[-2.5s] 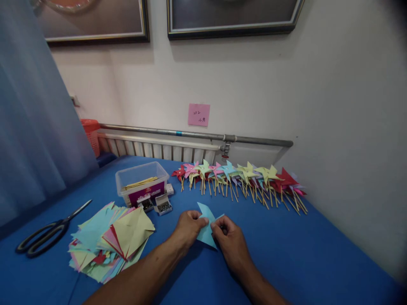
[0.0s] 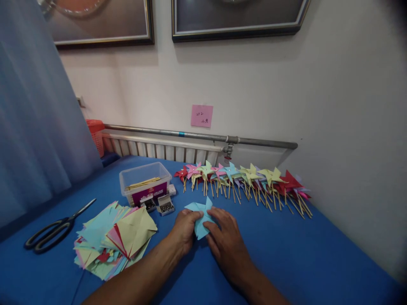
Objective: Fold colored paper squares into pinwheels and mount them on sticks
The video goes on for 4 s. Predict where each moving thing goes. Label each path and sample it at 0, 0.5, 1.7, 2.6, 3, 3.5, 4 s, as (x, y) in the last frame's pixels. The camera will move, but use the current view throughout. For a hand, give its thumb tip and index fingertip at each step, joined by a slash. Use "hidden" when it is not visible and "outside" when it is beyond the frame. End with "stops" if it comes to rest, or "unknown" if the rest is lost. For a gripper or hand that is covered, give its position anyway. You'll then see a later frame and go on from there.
light blue paper pinwheel: (203, 217) (208, 218) (211, 220) (216, 224) stops
left hand: (206, 212)/(197, 216) (211, 216)/(207, 217) (214, 220)/(210, 222) (210, 213)/(208, 222) (215, 222)/(209, 225) (217, 226)/(216, 224) (217, 226)/(216, 226)
right hand: (213, 231)/(203, 225) (214, 219)/(213, 226) (213, 220)/(219, 226) (217, 219)/(213, 219) (216, 219)/(212, 219) (214, 222)/(211, 222) (213, 223)/(210, 222)

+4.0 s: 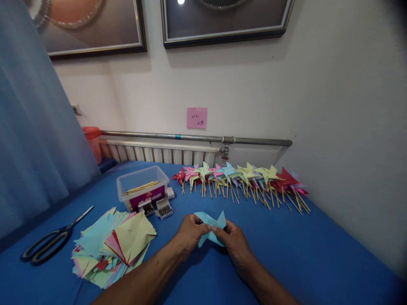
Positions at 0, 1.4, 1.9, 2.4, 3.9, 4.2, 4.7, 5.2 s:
left hand: (214, 227)/(214, 226) (168, 208)/(166, 208) (168, 211)/(168, 212) (168, 210)/(170, 212) (167, 204)/(170, 208) (184, 213)/(189, 216) (187, 219)/(192, 220) (190, 223)/(193, 225)
right hand: (210, 224)/(208, 224) (217, 218)/(215, 220) stops

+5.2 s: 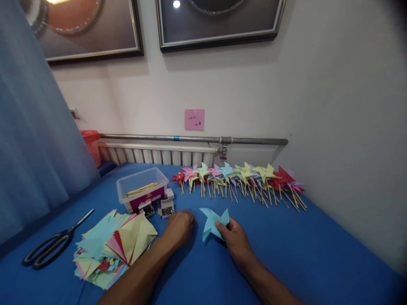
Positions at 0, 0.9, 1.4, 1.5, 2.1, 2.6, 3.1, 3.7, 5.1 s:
left hand: (190, 223)/(193, 225) (209, 226)/(211, 230) (208, 225)/(210, 228) (208, 225)/(209, 229) (207, 225)/(209, 230) (208, 225)/(208, 231) (208, 225)/(208, 230) (209, 223)/(204, 228) (205, 227)/(206, 230)
right hand: (214, 219)/(212, 220) (213, 220)/(211, 219) (211, 222)/(210, 221) (211, 222)/(210, 221) (211, 222)/(210, 221) (211, 223)/(210, 225) (211, 222)/(211, 224) (210, 224)/(211, 226) (208, 226)/(211, 226)

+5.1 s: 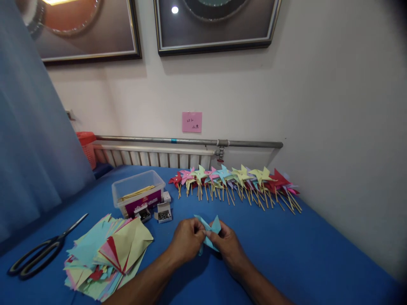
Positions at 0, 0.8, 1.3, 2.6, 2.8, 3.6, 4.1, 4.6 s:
small metal thumbtack: (205, 232) (204, 232) (204, 232) (210, 224) (209, 226) (208, 227) (208, 228) hidden
left hand: (202, 231)/(203, 235) (203, 231)/(202, 235) (202, 232)/(202, 236) (201, 222)/(197, 226) (209, 225)/(203, 226) (212, 230)/(212, 229) (208, 226)/(205, 229) (211, 230)/(210, 232)
right hand: (205, 230)/(208, 230) (205, 230)/(208, 232) (205, 230)/(208, 232) (210, 223)/(212, 223) (210, 224)/(212, 224) (207, 228)/(209, 226) (210, 225)/(205, 226) (207, 227)/(204, 225)

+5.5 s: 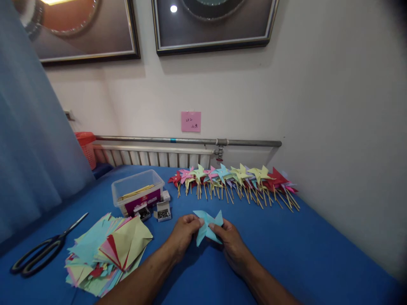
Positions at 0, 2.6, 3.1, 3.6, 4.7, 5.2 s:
thin wooden stick: hidden hidden (187, 204) (200, 220) hidden hidden
left hand: (206, 218)/(199, 229) (143, 181)/(141, 184) (188, 203)/(190, 209) (204, 221)/(202, 227) (209, 225)/(204, 232) (206, 228)/(204, 233)

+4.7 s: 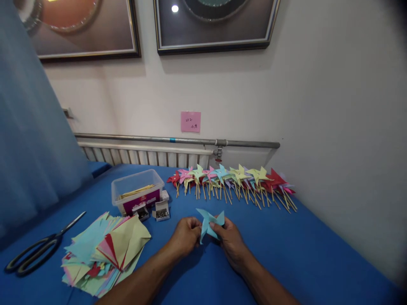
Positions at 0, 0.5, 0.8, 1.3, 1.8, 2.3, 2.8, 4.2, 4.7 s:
light blue paper pinwheel: (209, 225) (208, 225) (208, 225) (209, 225) (209, 225) (209, 225) (209, 224) (200, 203) (202, 204)
left hand: (207, 225)/(203, 232) (204, 228)/(203, 233) (203, 228)/(202, 232) (203, 229)/(202, 233) (203, 230)/(202, 234) (204, 229)/(202, 234) (204, 229)/(202, 234) (200, 222)/(195, 224) (201, 224)/(197, 225)
right hand: (209, 221)/(212, 222) (209, 221)/(211, 221) (208, 222)/(210, 221) (208, 223)/(210, 222) (208, 222)/(211, 223) (209, 223)/(212, 223) (208, 222)/(211, 222) (201, 230)/(205, 240) (198, 236)/(201, 245)

